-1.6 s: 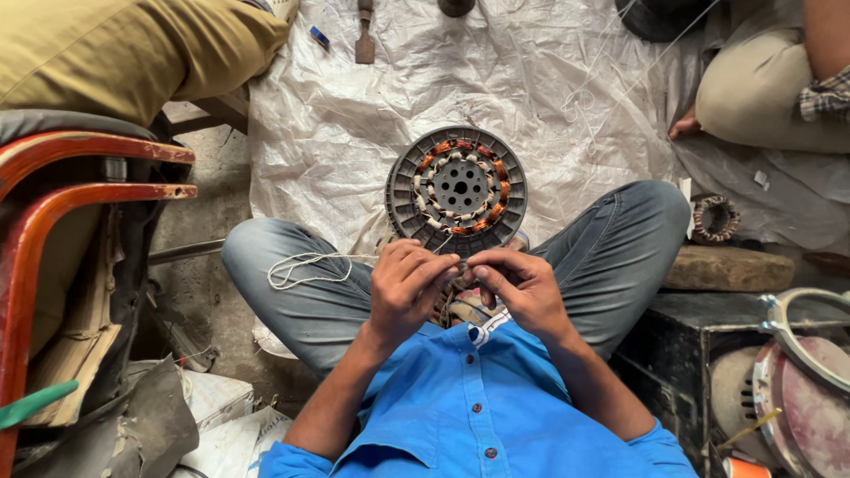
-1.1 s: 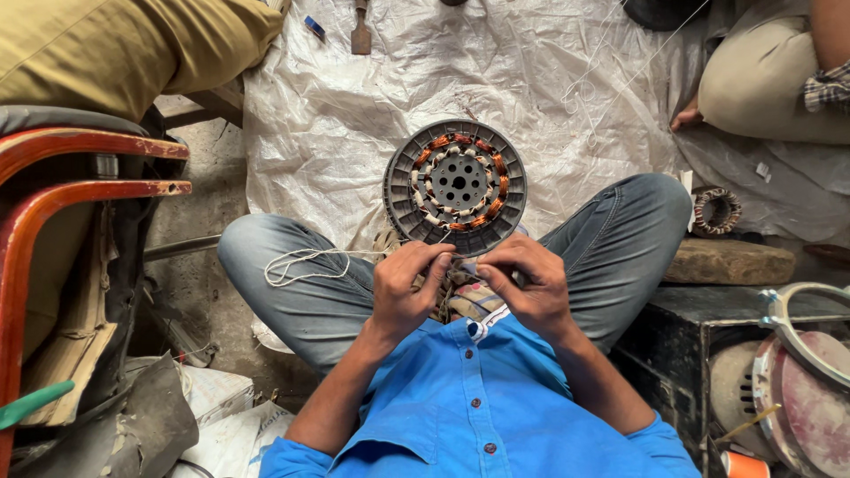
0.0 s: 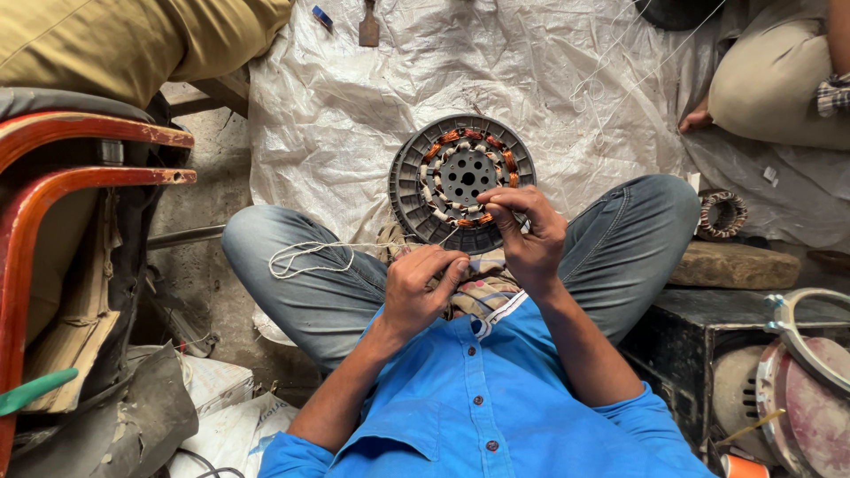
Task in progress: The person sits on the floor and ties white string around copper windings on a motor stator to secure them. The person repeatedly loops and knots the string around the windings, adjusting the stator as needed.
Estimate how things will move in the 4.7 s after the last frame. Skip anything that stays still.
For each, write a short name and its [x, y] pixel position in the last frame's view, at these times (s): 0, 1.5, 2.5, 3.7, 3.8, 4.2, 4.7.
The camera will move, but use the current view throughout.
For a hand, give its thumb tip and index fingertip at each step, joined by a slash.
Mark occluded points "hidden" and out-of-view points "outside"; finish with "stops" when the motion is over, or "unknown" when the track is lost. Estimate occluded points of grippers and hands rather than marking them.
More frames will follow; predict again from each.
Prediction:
white string: [351, 246] [441, 277] [483, 227] [485, 230] [505, 223] [509, 241] [530, 214]
left hand: [466, 260]/[463, 258] [462, 268]/[461, 254] [399, 247]/[429, 243] [436, 258]/[448, 253] [433, 255]/[443, 252] [443, 266]/[455, 262] [436, 262]/[447, 260]
right hand: [486, 207]/[492, 202] [435, 340]/[426, 330] [699, 213]/[685, 217] [561, 248]/[556, 243] [667, 218]/[655, 214] [511, 264]/[521, 251] [661, 196]/[712, 171]

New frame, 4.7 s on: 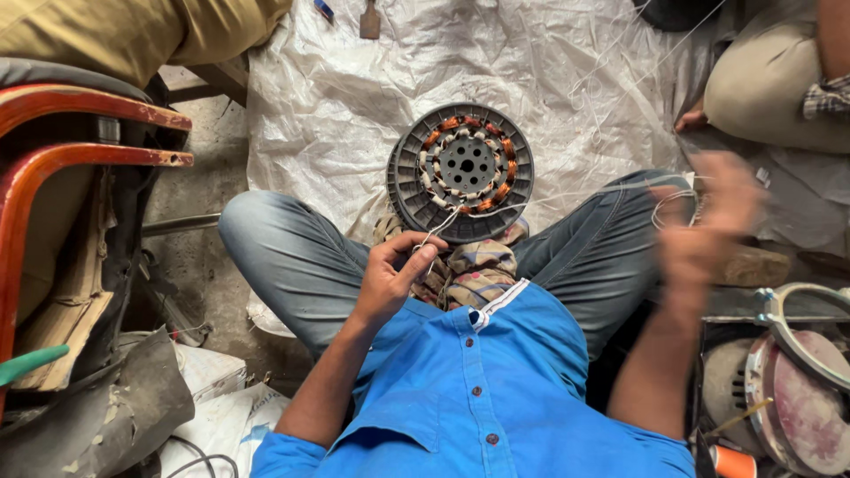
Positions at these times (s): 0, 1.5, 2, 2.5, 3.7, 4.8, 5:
white string: [525, 204] [471, 219] [462, 274] [511, 253] [469, 219] [611, 265] [492, 234]
left hand: [431, 251]/[442, 250] [402, 307]/[428, 292] [437, 254]/[444, 237] [436, 240]/[444, 232] [446, 219]/[449, 199] [447, 222]/[454, 203] [448, 221]/[455, 205]
right hand: [653, 189]/[702, 164] [476, 232]/[488, 220] [511, 394]/[501, 377] [597, 311]/[591, 311] [468, 236]/[473, 229] [460, 200]/[474, 188] [471, 231]/[493, 221]

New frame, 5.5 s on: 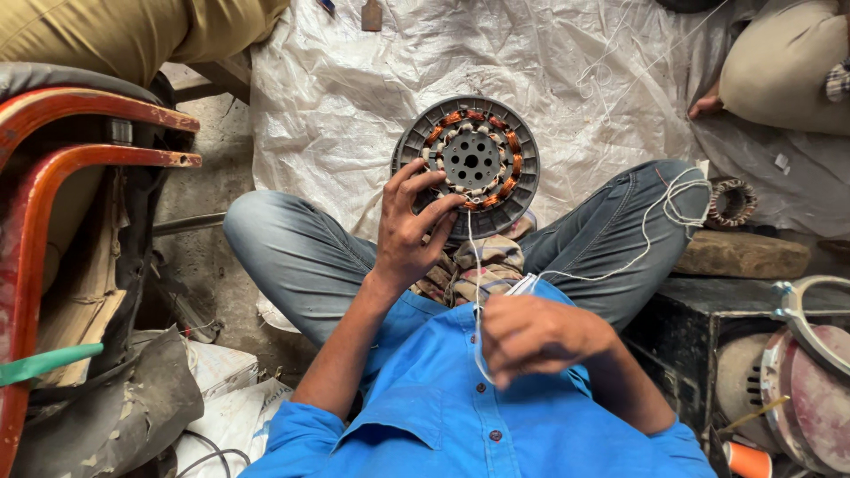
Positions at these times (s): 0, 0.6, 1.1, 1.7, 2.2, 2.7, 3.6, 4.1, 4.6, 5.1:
white string: [478, 276] [551, 278] [482, 246] [463, 251] [460, 268] [507, 293] [550, 239] [464, 230] [442, 216] [460, 254]
left hand: [453, 216]/[460, 201] [453, 214]/[461, 198] [450, 212]/[460, 198] [446, 208]/[456, 196] [441, 213]/[453, 204] [461, 263]/[476, 249] [477, 313]/[475, 277] [392, 262]/[376, 232] [286, 217]/[309, 214] [400, 263]/[414, 266]
right hand: [501, 390]/[500, 374] [457, 242]/[465, 233] [491, 245]/[484, 248] [466, 267]/[466, 266] [463, 290]/[461, 285] [475, 292]/[471, 284] [487, 290]/[488, 276] [541, 227]/[545, 221] [545, 211]/[552, 205] [488, 260]/[493, 249]

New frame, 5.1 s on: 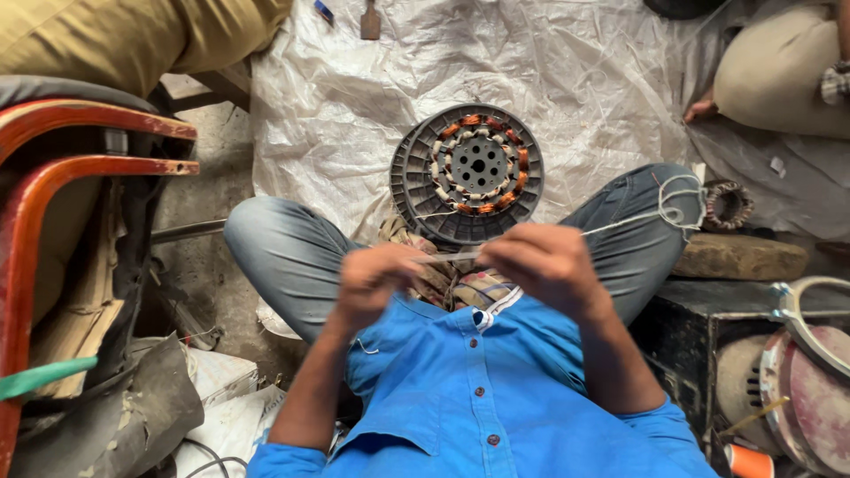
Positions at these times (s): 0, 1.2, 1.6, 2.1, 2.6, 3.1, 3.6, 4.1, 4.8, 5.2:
white string: [458, 256] [408, 217] [460, 229] [453, 248] [449, 285] [435, 280] [445, 300] [454, 291] [487, 312] [480, 307]
left hand: [399, 266]/[413, 268] [460, 281]/[461, 255] [348, 227]/[309, 194] [388, 248]/[395, 248] [447, 289]/[447, 286] [367, 296]/[387, 307] [436, 298]/[441, 299] [437, 278]/[438, 273] [466, 290]/[463, 275] [471, 246]/[474, 234]
right hand: [486, 262]/[492, 251] [464, 272]/[470, 259] [502, 253]/[506, 241] [518, 251]/[521, 237] [473, 323]/[460, 268] [537, 231]/[530, 219] [451, 311]/[451, 295] [453, 310]/[443, 284] [525, 215]/[533, 208] [487, 240]/[499, 234]

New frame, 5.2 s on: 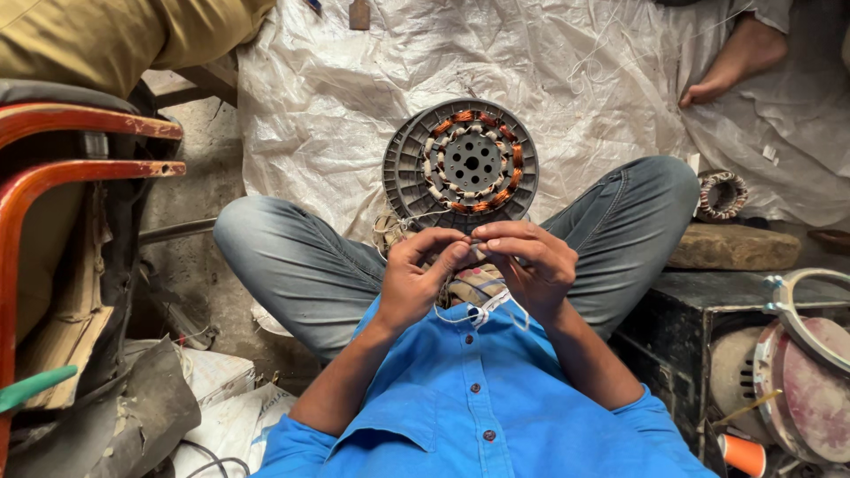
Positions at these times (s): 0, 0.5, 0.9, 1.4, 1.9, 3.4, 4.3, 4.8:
white string: [475, 313] [478, 309] [464, 301] [461, 297] [469, 255] [477, 237] [533, 229] [486, 219]
left hand: [465, 252]/[468, 239] [455, 244]/[455, 232] [443, 228]/[446, 222] [435, 229]/[435, 222] [450, 230]/[438, 215] [463, 273]/[475, 236] [449, 252]/[450, 244] [439, 243]/[446, 235]
right hand: [481, 246]/[492, 240] [472, 237]/[484, 230] [478, 211]/[490, 207] [484, 203]/[482, 199] [471, 188]/[477, 177] [485, 259]/[476, 242] [717, 236]/[710, 231] [488, 240]/[510, 209]

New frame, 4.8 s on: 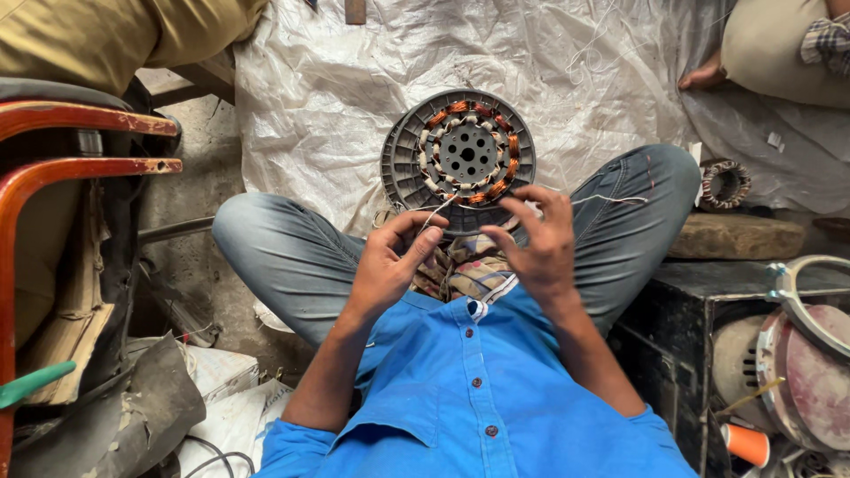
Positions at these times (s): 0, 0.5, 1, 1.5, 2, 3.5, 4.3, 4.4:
white string: [485, 210] [460, 229] [457, 293] [435, 267] [462, 313] [453, 288] [457, 296] [461, 300]
left hand: [437, 234]/[444, 227] [433, 230]/[442, 224] [430, 224]/[440, 218] [429, 231]/[440, 225] [432, 233]/[442, 228] [420, 269]/[442, 245] [427, 248]/[437, 217] [426, 227]/[435, 200]
right hand: [487, 231]/[509, 199] [462, 245]/[476, 233] [486, 392]/[486, 384] [454, 299]/[452, 292] [444, 237]/[453, 227] [475, 356]/[470, 349] [485, 377]/[482, 367] [502, 386]/[499, 374]

